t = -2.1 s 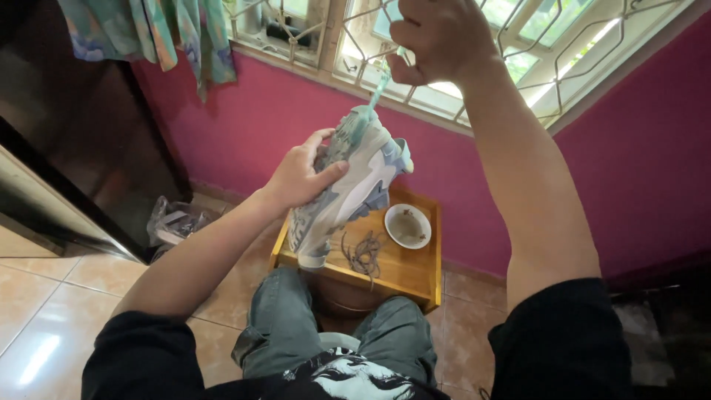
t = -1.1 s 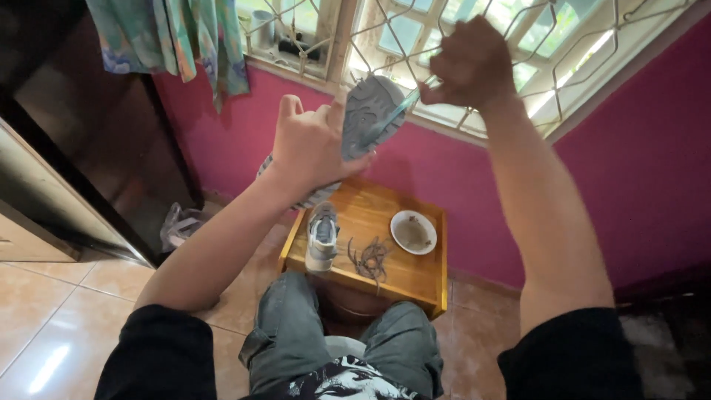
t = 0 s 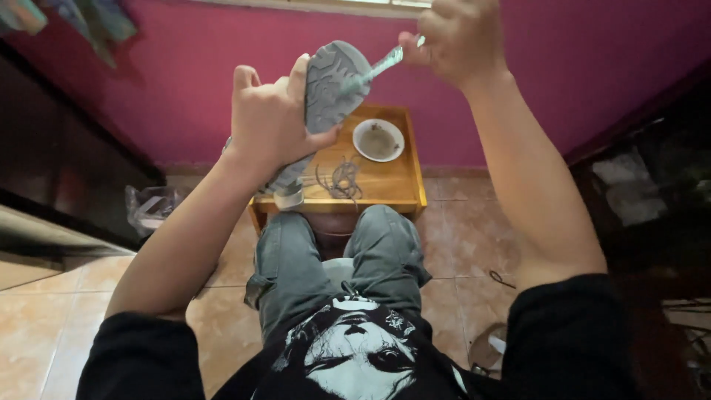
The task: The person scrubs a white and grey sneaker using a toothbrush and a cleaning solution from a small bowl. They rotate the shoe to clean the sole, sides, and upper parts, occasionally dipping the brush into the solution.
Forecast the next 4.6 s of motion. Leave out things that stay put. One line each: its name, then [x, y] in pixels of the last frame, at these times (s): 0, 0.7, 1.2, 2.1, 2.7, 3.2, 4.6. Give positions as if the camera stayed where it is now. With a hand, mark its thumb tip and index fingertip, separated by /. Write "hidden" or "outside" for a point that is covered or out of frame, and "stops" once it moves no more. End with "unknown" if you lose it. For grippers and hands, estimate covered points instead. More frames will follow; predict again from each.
white and grey sneaker: [317, 109] [323, 108] [327, 111] [333, 108] [336, 109] [340, 117] [338, 140]
teal toothbrush: [384, 63] [369, 76] [386, 67] [394, 72] [390, 84] [407, 76] [399, 126]
left hand: [341, 123]/[303, 53] [346, 122]/[311, 56] [344, 132]/[316, 59] [350, 131]/[332, 58] [350, 136]/[335, 62] [352, 143]/[341, 72] [348, 163]/[345, 101]
right hand: [398, 28]/[438, 40] [381, 51]/[412, 52] [404, 42]/[431, 49] [410, 39]/[443, 61] [415, 66]/[444, 79] [438, 52]/[461, 76] [396, 115]/[425, 122]

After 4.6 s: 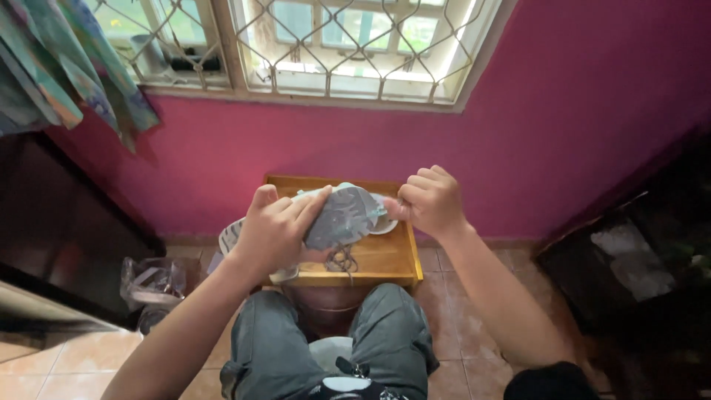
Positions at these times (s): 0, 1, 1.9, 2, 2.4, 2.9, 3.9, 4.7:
white and grey sneaker: [324, 222] [319, 215] [289, 265] [287, 286] [290, 292] [299, 300] [307, 293] [298, 279]
teal toothbrush: [386, 208] [400, 171] [362, 208] [344, 204] [312, 223] [326, 217] [348, 215] [325, 264]
left hand: [335, 243]/[332, 188] [334, 242]/[320, 180] [246, 277]/[257, 245] [241, 288]/[255, 255] [237, 317]/[252, 254] [247, 306]/[283, 252] [262, 298]/[267, 250] [255, 289]/[254, 257]
right hand: [381, 197]/[410, 204] [432, 154]/[455, 172] [384, 212]/[388, 227] [366, 203]/[376, 214] [325, 204]/[364, 198] [341, 200]/[371, 197] [366, 206]/[401, 197] [346, 258]/[372, 252]

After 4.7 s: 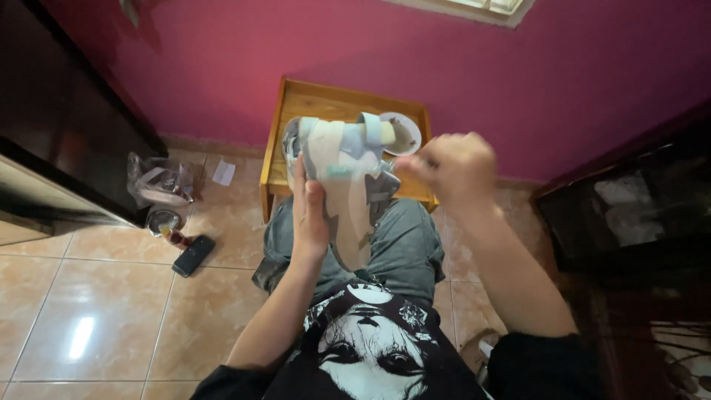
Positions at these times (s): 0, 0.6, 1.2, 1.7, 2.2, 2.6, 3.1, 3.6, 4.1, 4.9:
white and grey sneaker: [347, 180] [349, 181] [337, 177] [357, 185] [350, 178] [360, 184] [335, 175] [341, 153] [355, 155] [378, 170]
teal toothbrush: [372, 169] [386, 197] [430, 173] [393, 196] [386, 207] [399, 198] [392, 199] [407, 200] [419, 205] [434, 198]
left hand: [309, 183]/[297, 154] [315, 190]/[295, 152] [318, 212]/[293, 164] [372, 223]/[301, 172] [363, 211]/[301, 165] [375, 219]/[327, 169] [339, 219]/[343, 185] [333, 195]/[358, 189] [320, 202]/[362, 204] [350, 219]/[374, 212]
right hand: [396, 164]/[423, 162] [399, 189]/[427, 186] [440, 210]/[423, 207] [416, 241]/[415, 224] [409, 234]/[402, 220] [419, 224]/[413, 210] [410, 223]/[404, 209] [427, 224]/[418, 212] [440, 221]/[429, 210] [457, 226]/[454, 211]

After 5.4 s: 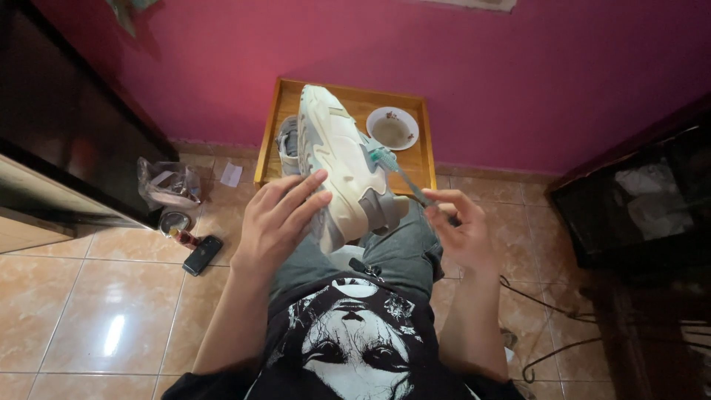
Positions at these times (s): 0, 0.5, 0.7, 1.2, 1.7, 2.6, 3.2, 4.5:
white and grey sneaker: [344, 167] [365, 180] [356, 174] [384, 161] [345, 153] [307, 156] [315, 162] [326, 168]
teal toothbrush: [411, 186] [460, 168] [463, 173] [448, 221] [398, 213] [380, 181] [361, 210] [402, 161]
left hand: [317, 213]/[332, 193] [333, 240]/[354, 204] [331, 227]/[351, 194] [363, 243]/[327, 160] [318, 185]/[289, 183] [270, 204]/[228, 185] [282, 205]/[243, 184] [292, 190]/[257, 174]
right hand: [429, 210]/[423, 193] [439, 202]/[417, 203] [403, 212]/[414, 202] [382, 217]/[413, 224] [359, 228]/[381, 228] [404, 214]/[396, 194] [396, 235]/[381, 220] [422, 193]/[414, 172]

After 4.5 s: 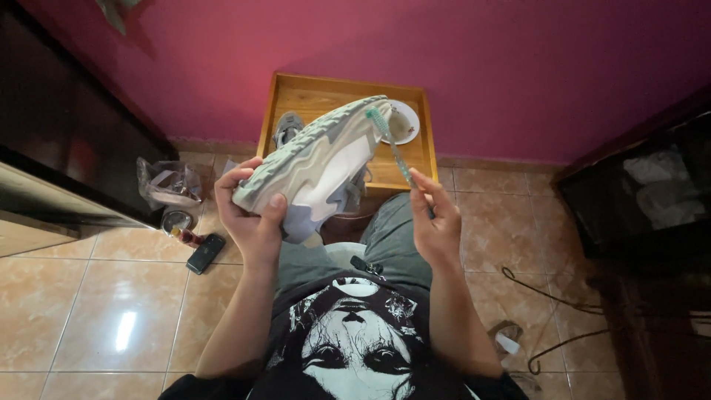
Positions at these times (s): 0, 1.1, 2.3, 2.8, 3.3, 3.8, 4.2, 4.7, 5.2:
white and grey sneaker: [318, 167] [322, 174] [327, 179] [325, 178] [326, 178] [348, 174] [330, 154] [326, 157] [323, 155]
teal toothbrush: [398, 158] [395, 156] [376, 168] [368, 173] [366, 183] [414, 181] [391, 187] [358, 178] [362, 180]
left hand: [282, 192]/[246, 175] [300, 206]/[256, 183] [306, 197]/[267, 177] [303, 192]/[267, 174] [294, 197]/[260, 178] [258, 216]/[247, 188] [282, 190]/[265, 178] [276, 186]/[265, 177] [267, 198]/[254, 184]
right hand: [419, 190]/[410, 169] [417, 198]/[414, 177] [400, 205]/[391, 184] [382, 205]/[378, 188] [391, 213]/[384, 195] [435, 233]/[435, 213] [417, 224]/[414, 199] [382, 205]/[380, 191] [387, 213]/[378, 194]

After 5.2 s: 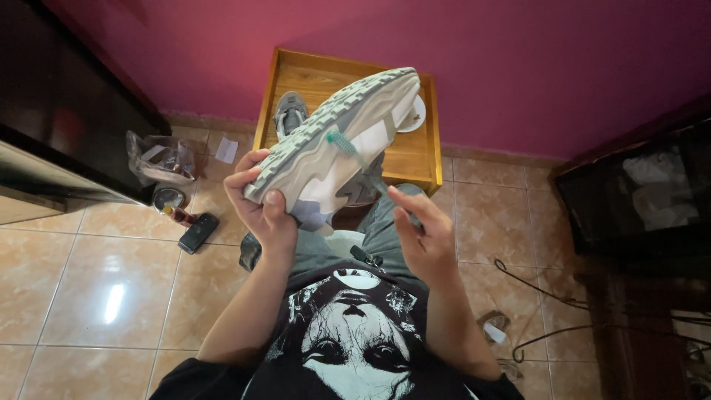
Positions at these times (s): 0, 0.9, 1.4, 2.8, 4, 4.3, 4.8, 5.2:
white and grey sneaker: [333, 148] [336, 151] [336, 152] [369, 174] [307, 206] [316, 221] [307, 221] [287, 207]
teal toothbrush: [371, 176] [364, 188] [363, 188] [480, 173] [378, 176] [354, 208] [428, 159] [415, 137]
left hand: [273, 192]/[257, 175] [283, 187]/[264, 171] [279, 183]/[271, 162] [345, 200]/[326, 164] [217, 197]/[272, 151] [240, 191]/[297, 162] [245, 192]/[288, 164] [213, 190]/[254, 160]
right hand: [396, 211]/[387, 191] [396, 219]/[384, 201] [392, 218]/[383, 200] [401, 205]/[421, 214] [398, 215]/[384, 204] [377, 221]/[371, 204] [428, 185]/[432, 171] [422, 155]/[421, 144]

